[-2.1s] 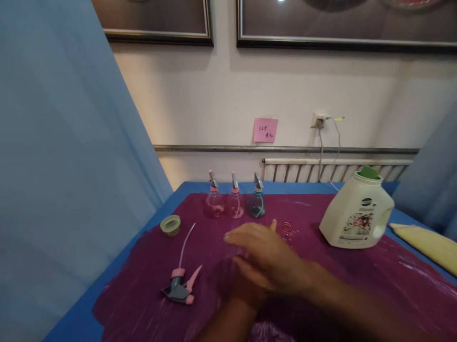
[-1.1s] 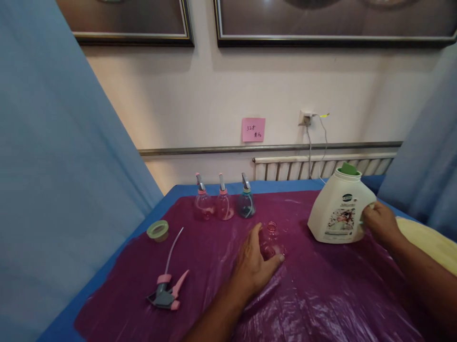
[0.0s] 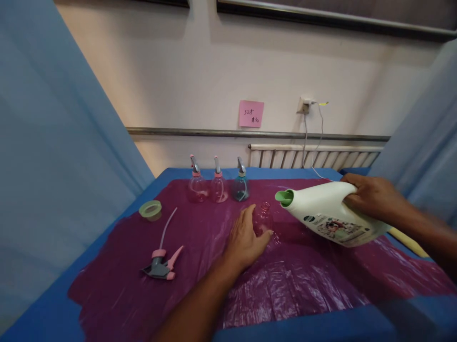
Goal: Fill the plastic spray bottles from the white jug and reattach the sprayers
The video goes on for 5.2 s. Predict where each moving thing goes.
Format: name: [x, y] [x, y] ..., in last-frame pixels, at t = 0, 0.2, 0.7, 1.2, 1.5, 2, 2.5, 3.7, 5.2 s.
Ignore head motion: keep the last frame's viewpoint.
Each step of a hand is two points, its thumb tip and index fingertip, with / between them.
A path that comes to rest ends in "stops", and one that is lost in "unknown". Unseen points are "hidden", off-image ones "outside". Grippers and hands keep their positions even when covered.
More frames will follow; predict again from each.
white jug with green spout: [334, 213] [334, 209] [335, 205] [337, 202] [338, 200] [338, 199] [339, 198] [341, 198] hidden
right hand: [347, 194]/[341, 190] [345, 190]/[341, 188] [342, 184]/[341, 184] [343, 181]/[340, 181] [342, 180]/[340, 179] [344, 177]/[341, 177] stops

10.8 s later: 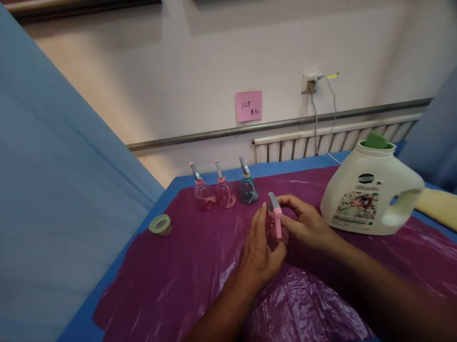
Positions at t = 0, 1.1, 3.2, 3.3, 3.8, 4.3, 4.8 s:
gray and pink trigger sprayer: [275, 209] [269, 204] [267, 205] [267, 205] [268, 203] stops
right hand: [274, 214]/[269, 205] [272, 213]/[271, 190] [270, 216]/[269, 192] [270, 217]/[270, 193] [267, 217]/[270, 196] [271, 215]/[270, 196] [271, 218]/[269, 203]

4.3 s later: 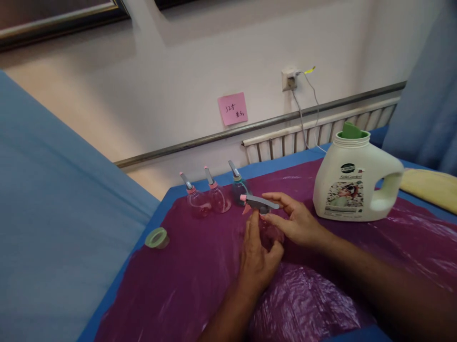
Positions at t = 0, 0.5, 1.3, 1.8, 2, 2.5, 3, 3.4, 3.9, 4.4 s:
clear pink plastic bottle: [271, 234] [273, 232] [275, 181] [279, 185] stops
gray and pink trigger sprayer: [259, 204] [262, 204] [276, 155] [276, 161] stops
clear teal plastic bottle: [241, 191] [241, 191] [241, 191] [241, 191] [241, 191] [242, 198] [269, 233] [269, 237] stops
gray and green trigger sprayer: [235, 171] [235, 171] [235, 171] [235, 171] [235, 171] [237, 175] [262, 204] [265, 210] stops
left hand: [277, 237]/[258, 208] [276, 240]/[260, 209] [272, 234]/[261, 209] [275, 236]/[267, 212] [275, 236]/[268, 213] [267, 234]/[261, 213] [274, 238]/[257, 211] [275, 241]/[261, 210] [274, 240]/[261, 214] [274, 240]/[262, 214]
right hand: [264, 217]/[261, 198] [264, 220]/[261, 204] [273, 164]/[277, 159] [281, 168]/[286, 149] [256, 183]/[254, 164] [234, 185]/[237, 179] [258, 219]/[262, 208] [263, 225]/[266, 212] [267, 225]/[267, 203] [267, 225]/[269, 200]

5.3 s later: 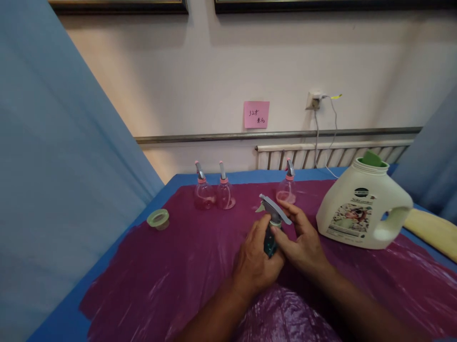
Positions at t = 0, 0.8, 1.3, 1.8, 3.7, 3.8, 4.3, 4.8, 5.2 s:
white jug with green spout: [362, 204] [362, 204] [362, 204] [362, 204] [360, 207] [359, 206] [360, 208] [357, 227] [363, 222]
clear teal plastic bottle: [271, 241] [272, 243] [276, 241] [278, 232] stops
gray and green trigger sprayer: [275, 212] [276, 211] [310, 185] [189, 286] [153, 295] stops
left hand: [279, 245]/[271, 216] [278, 246]/[271, 215] [283, 249]/[274, 221] [281, 232]/[279, 219] [280, 250]/[272, 220] [280, 250]/[272, 220] [279, 246]/[267, 215] stops
right hand: [273, 227]/[279, 203] [273, 227]/[274, 213] [299, 208]/[308, 189] [219, 263]/[188, 270] [384, 206]/[383, 206] [383, 208]/[383, 212] [388, 198]/[383, 203] [379, 203]/[358, 198] [373, 194]/[358, 192]

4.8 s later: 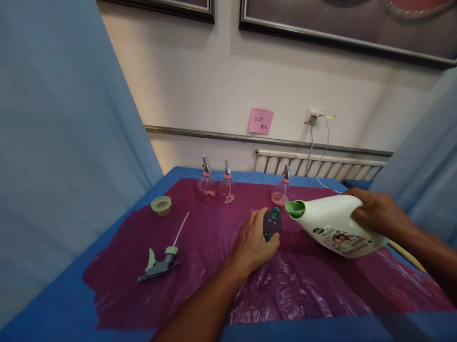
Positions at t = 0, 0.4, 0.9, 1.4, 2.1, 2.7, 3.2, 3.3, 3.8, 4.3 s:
white jug with green spout: [338, 224] [343, 220] [346, 215] [347, 211] [348, 209] stops
right hand: [356, 205]/[341, 201] [352, 198]/[342, 196] [351, 194]/[344, 193] [351, 189]/[342, 187] [353, 187]/[342, 185] stops

